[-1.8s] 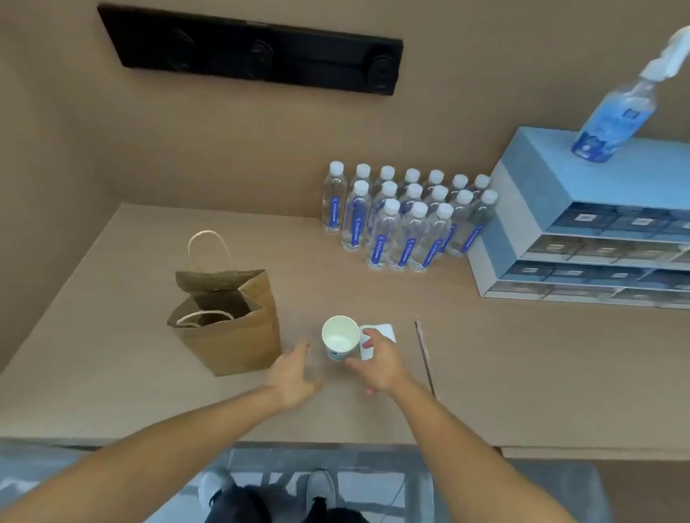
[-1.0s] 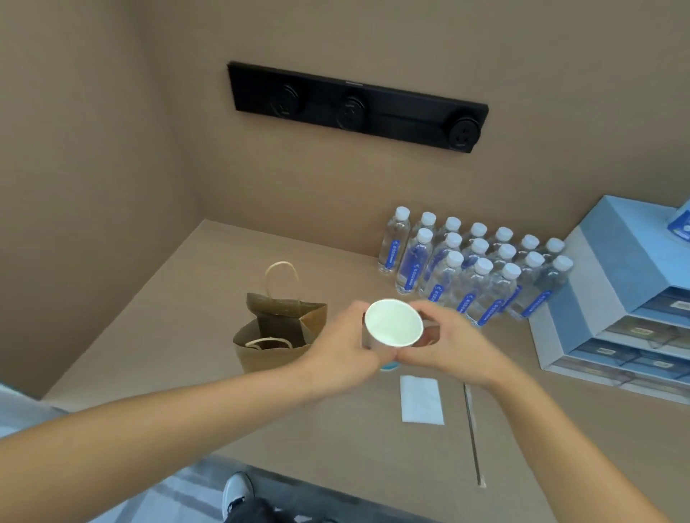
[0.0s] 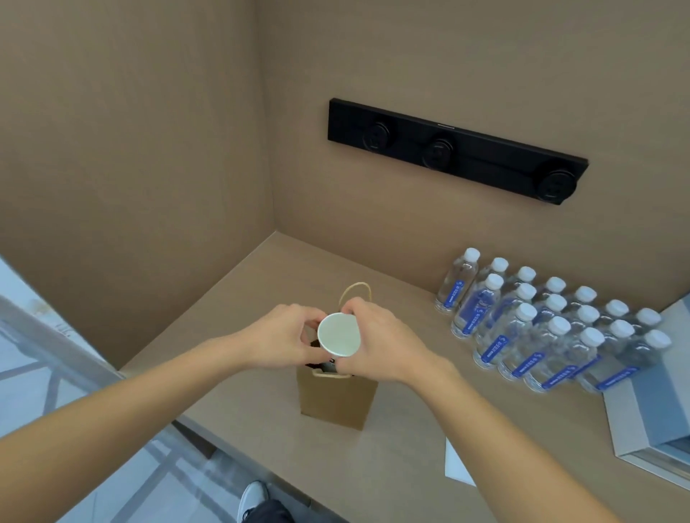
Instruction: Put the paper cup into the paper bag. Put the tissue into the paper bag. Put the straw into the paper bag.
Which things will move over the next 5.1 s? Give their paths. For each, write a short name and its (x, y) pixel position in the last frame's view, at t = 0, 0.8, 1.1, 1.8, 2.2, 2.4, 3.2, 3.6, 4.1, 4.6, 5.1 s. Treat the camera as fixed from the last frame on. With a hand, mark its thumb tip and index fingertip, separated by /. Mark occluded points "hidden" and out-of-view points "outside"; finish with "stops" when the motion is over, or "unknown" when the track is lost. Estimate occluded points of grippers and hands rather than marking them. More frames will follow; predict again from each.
white and blue paper cup: (339, 338) hidden hidden (321, 377) (321, 377) (321, 377) (321, 377) (321, 377) hidden hidden hidden
white folded tissue: (457, 466) (457, 466) (457, 466) (457, 466) (452, 458) (452, 487) (422, 360) (345, 347) (328, 380) (333, 374) (333, 374)
thin wrapped straw: (522, 483) (522, 483) (522, 483) (522, 483) (522, 483) (522, 483) (522, 483) (522, 483) (522, 483) (522, 483) (516, 500)
brown paper bag: (337, 388) (338, 368) stops
left hand: (334, 356)/(340, 331) (294, 384)/(289, 367) (293, 380)/(290, 366) (284, 361)/(279, 343) (294, 383)/(280, 343) (292, 388)/(279, 344) (291, 378)/(281, 346) stops
right hand: (336, 364)/(345, 322) (324, 367)/(327, 361) (317, 374)/(319, 374) (438, 385)/(433, 375) (436, 454)/(445, 416) (435, 444)/(450, 426) (416, 354)/(418, 359) (364, 346)/(358, 350) (337, 354)/(336, 352) (501, 420)/(513, 416) outside

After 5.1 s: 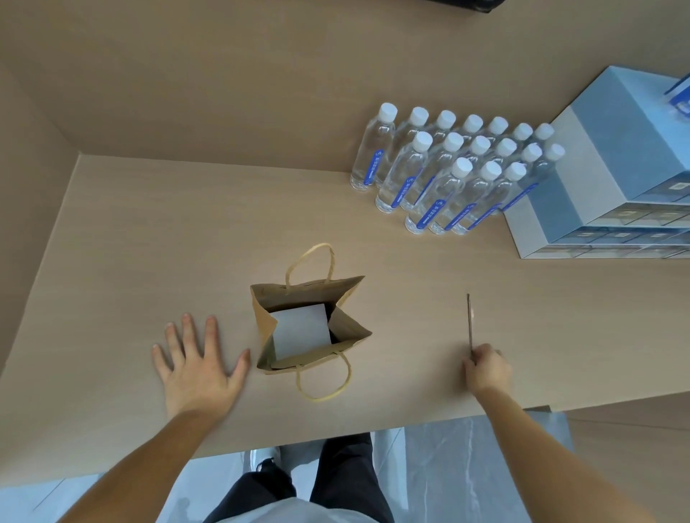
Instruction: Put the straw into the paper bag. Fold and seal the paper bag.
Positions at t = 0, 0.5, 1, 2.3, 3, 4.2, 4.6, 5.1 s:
thin wrapped straw: (470, 328) (478, 308) (371, 296) (292, 377) hidden hidden hidden hidden
brown paper bag: (307, 326) (307, 326) (307, 326) (307, 326) (307, 326) (305, 341) (309, 358) (305, 359)
left hand: (241, 355)/(209, 319) (242, 355)/(210, 323) (242, 351)/(208, 321) (242, 351)/(208, 320) (242, 350)/(208, 320) (267, 343)/(281, 339) (249, 333)/(266, 336) (302, 332)/(310, 320)
right hand: (470, 365)/(475, 363) (459, 325)/(454, 340) (352, 315)/(358, 325) (377, 299)/(372, 304) (330, 294)/(323, 292) (339, 335)/(340, 338) (363, 335)/(351, 334) (305, 336)/(305, 322)

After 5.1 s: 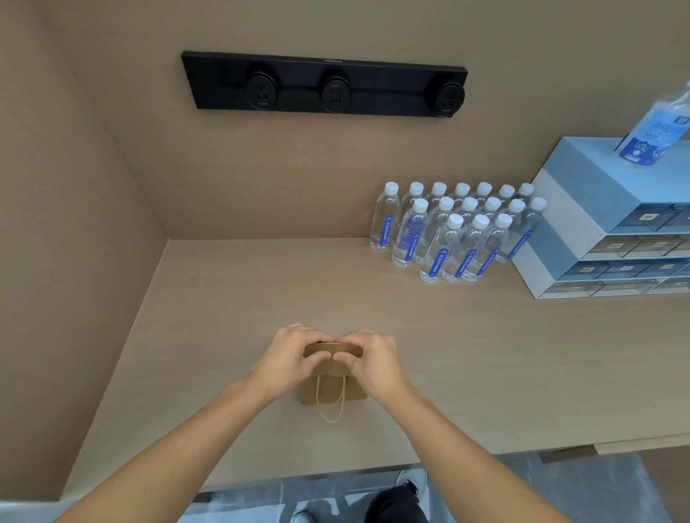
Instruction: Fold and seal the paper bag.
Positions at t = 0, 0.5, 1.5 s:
brown paper bag: (333, 373) (332, 368) (335, 334)
left hand: (330, 350)/(336, 341) (308, 347)/(308, 340) (324, 342)/(320, 328)
right hand: (332, 355)/(332, 345) (359, 348)/(359, 343) (353, 342)/(352, 334)

